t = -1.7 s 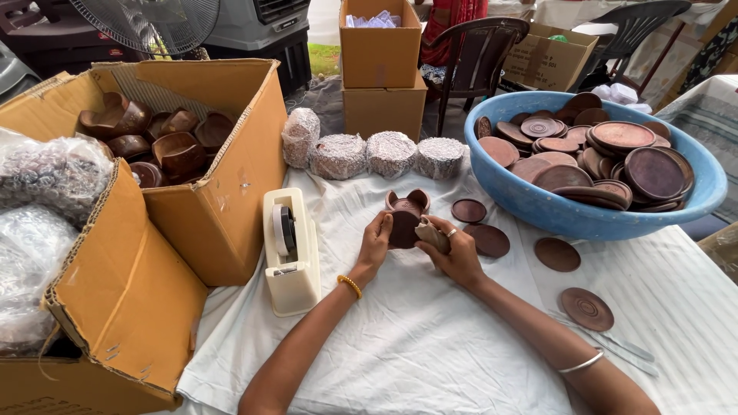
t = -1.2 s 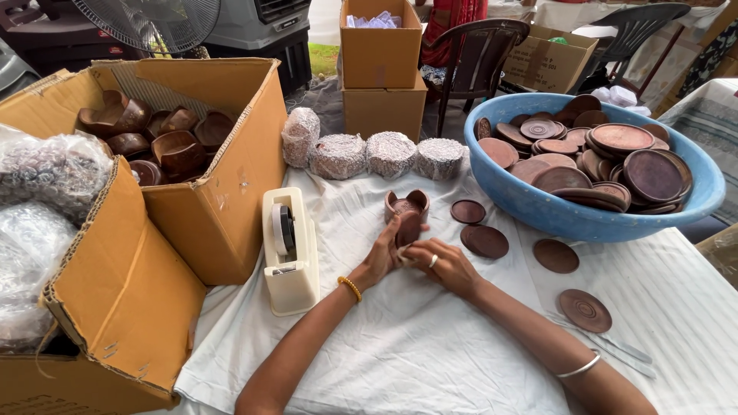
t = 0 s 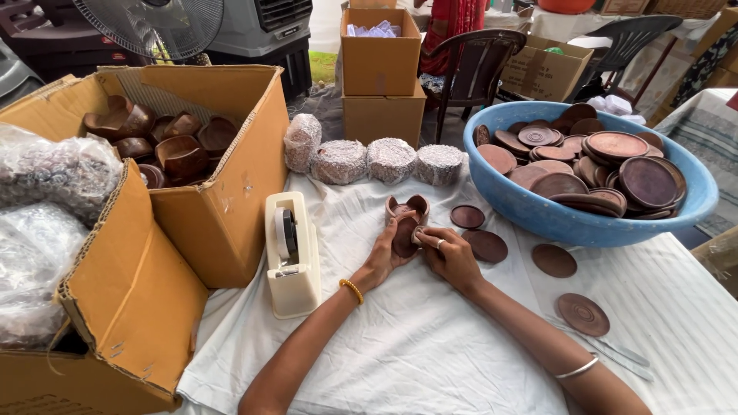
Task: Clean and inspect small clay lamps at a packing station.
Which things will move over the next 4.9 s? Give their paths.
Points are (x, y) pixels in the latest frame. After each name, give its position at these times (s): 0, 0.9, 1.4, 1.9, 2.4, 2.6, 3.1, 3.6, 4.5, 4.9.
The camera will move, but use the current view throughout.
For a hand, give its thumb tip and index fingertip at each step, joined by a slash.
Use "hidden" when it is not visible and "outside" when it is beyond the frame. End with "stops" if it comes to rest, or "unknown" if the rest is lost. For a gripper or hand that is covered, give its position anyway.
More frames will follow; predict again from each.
small round brown clay disc: (405, 236) (402, 234) (420, 236) (410, 241) (407, 236) (402, 215) (410, 204) (416, 208) (408, 206) (408, 206)
small grey-beige cleaning rag: (419, 235) (406, 251) (406, 254) (423, 237) (420, 262) (417, 254) (414, 253) (415, 254) hidden hidden
left hand: (392, 218)/(412, 213) (385, 216)/(410, 213) (404, 226)/(430, 225) (399, 225)/(420, 220) (416, 235)/(412, 224) (410, 213)/(403, 203) (407, 195)/(400, 183) (411, 202)/(406, 192) (478, 226)/(478, 208) (477, 236)/(461, 215)
right hand: (424, 248)/(416, 234) (413, 263)/(408, 251) (416, 266)/(407, 255) (428, 245)/(425, 237) (421, 265)/(418, 252) (419, 265)/(414, 253) (420, 261)/(415, 252) (419, 263)/(416, 251) (423, 270)/(427, 257) (420, 268)/(418, 255)

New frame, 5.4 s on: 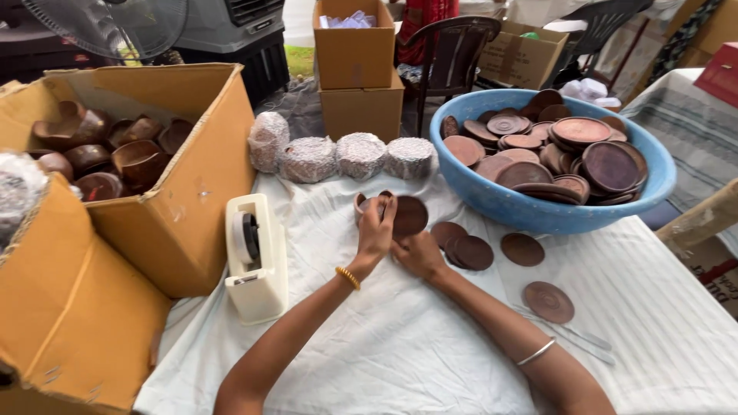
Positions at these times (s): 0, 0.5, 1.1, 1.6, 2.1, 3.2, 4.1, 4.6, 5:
small round brown clay disc: (407, 216) (381, 243) (378, 239) (380, 245) (379, 243) (376, 242) (379, 249) (378, 250) (381, 241)
small grey-beige cleaning rag: hidden (401, 216) (372, 244) (387, 233) (390, 236) (391, 255) (402, 265) (397, 268) (396, 274)
left hand: (393, 199)/(391, 204) (377, 241)/(367, 227) (381, 256)/(376, 230) (381, 255)/(377, 227) (381, 254)/(376, 228) (386, 262)/(370, 216) (385, 268)/(381, 222) stops
right hand: (391, 247)/(396, 248) (400, 223)/(399, 214) (386, 255)/(373, 243) (394, 239)/(389, 228) (396, 243)/(392, 231) (395, 255)/(392, 248) (392, 241)/(392, 231) (386, 245)/(386, 236) (379, 260)/(378, 252)

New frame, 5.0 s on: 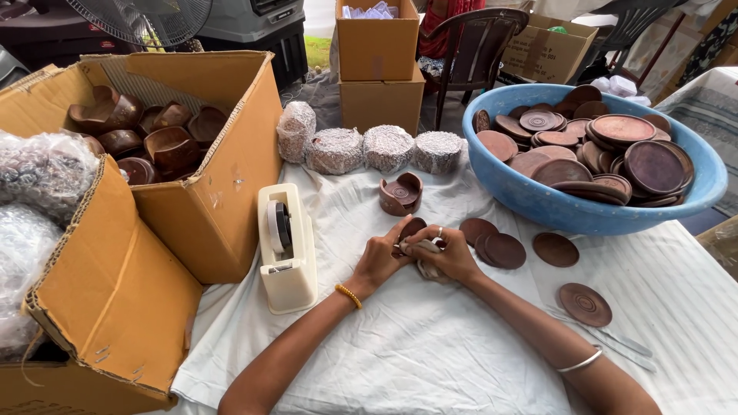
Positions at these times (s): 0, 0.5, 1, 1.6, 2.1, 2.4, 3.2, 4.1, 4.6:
small grey-beige cleaning rag: (428, 265) (438, 262) (443, 260) (436, 251) (442, 229) (424, 223) (429, 225) (408, 233) (427, 224)
left hand: (413, 260)/(408, 214) (415, 261)/(408, 213) (416, 262)/(410, 213) (416, 260)/(412, 214) (406, 241)/(408, 212) (409, 240)/(408, 227) (412, 241)/(404, 236) (408, 241)/(401, 237) (413, 244)/(403, 233)
right hand: (411, 250)/(410, 242) (422, 254)/(418, 246) (424, 249)/(422, 243) (422, 230)/(427, 220) (445, 214)/(453, 211) (431, 227)/(435, 221) (430, 226)/(428, 221) (416, 243)/(401, 218) (436, 230)/(425, 213)

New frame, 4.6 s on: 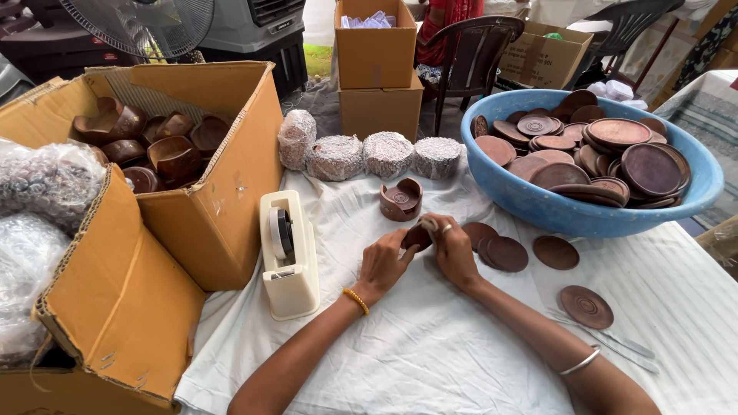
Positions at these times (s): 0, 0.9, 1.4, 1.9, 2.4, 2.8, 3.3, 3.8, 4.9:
small grey-beige cleaning rag: (429, 227) (407, 218) (410, 227) (417, 226) (424, 227) (416, 226) (416, 226) (406, 239) (411, 241)
left hand: (415, 247)/(405, 236) (407, 244)/(401, 242) (414, 245)/(407, 239) (412, 245)/(407, 239) (414, 244)/(409, 235) (413, 245)/(406, 242) (413, 244)/(409, 237) (408, 253)/(411, 226) (418, 257)/(412, 212)
right hand: (438, 232)/(427, 216) (413, 247)/(402, 222) (421, 244)/(405, 227) (423, 245)/(421, 208) (434, 234)/(425, 215) (427, 242)/(420, 210) (433, 246)/(421, 209) (422, 256)/(404, 242) (420, 253)/(413, 240)

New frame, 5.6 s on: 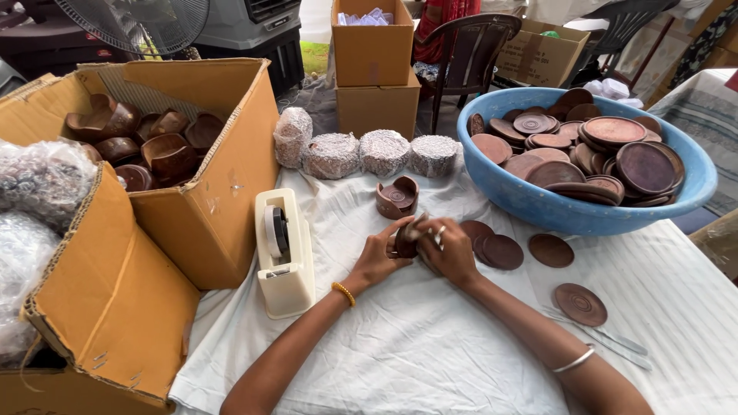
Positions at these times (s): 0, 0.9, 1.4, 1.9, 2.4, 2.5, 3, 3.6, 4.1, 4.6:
small round brown clay disc: (405, 241) (410, 241) (397, 219) (407, 223) (407, 222) (407, 224) (406, 233) (408, 230) stops
small grey-beige cleaning rag: (419, 232) (434, 253) (441, 226) (403, 232) (403, 229) (403, 228) (408, 216) (413, 205) (415, 213) (421, 219)
left hand: (413, 261)/(412, 215) (423, 265)/(405, 211) (386, 208)/(408, 207) (383, 212)/(414, 206) (383, 212)/(416, 205) (385, 213)/(415, 205) (382, 209)/(417, 201) (381, 208)/(415, 204) (383, 206)/(412, 200) (378, 207)/(410, 201)
right hand: (419, 238)/(420, 228) (426, 235)/(428, 225) (447, 209)/(451, 205) (409, 255)/(400, 242) (411, 258)/(394, 240) (416, 252)/(399, 232) (419, 243)/(402, 220) (426, 240)/(411, 205) (431, 238)/(409, 211) (431, 237)/(413, 219)

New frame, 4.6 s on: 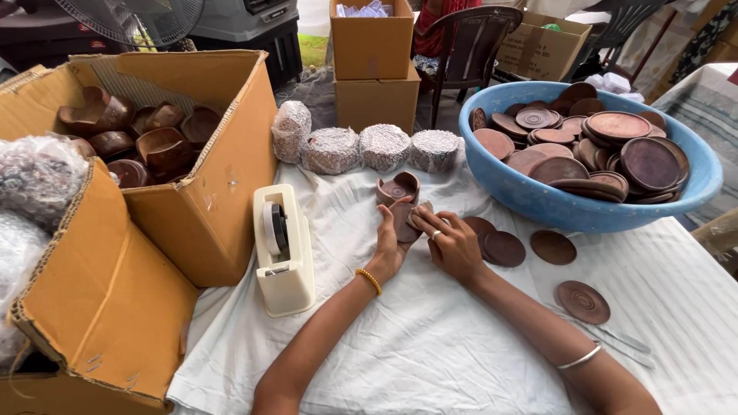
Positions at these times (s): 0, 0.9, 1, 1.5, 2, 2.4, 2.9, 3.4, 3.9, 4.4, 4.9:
small round brown clay disc: (405, 222) (414, 226) (418, 229) (406, 234) (414, 234) (412, 239) (415, 235) (420, 229) (421, 229) (414, 231) (412, 233)
small grey-beige cleaning rag: (421, 216) (428, 212) (429, 209) (405, 215) (417, 218) (407, 220) (412, 216) (416, 215) (439, 215) (420, 226) (428, 227)
left hand: (376, 203)/(409, 198) (414, 217)/(419, 209) (427, 232)/(426, 214) (416, 236)/(415, 232) (422, 231)/(419, 222) (416, 238)/(416, 227) (421, 233)/(420, 228) (419, 223)/(418, 224) (423, 231)/(420, 220) (418, 231)/(418, 226) (416, 239)/(411, 232)
right hand: (431, 234)/(413, 216) (439, 227)/(425, 204) (443, 224)/(429, 198) (428, 234)/(405, 214) (438, 230)/(421, 207) (419, 237)/(405, 213) (428, 235)/(413, 206) (439, 225)/(419, 205) (445, 226)/(442, 208) (429, 234)/(419, 208) (434, 234)/(434, 217)

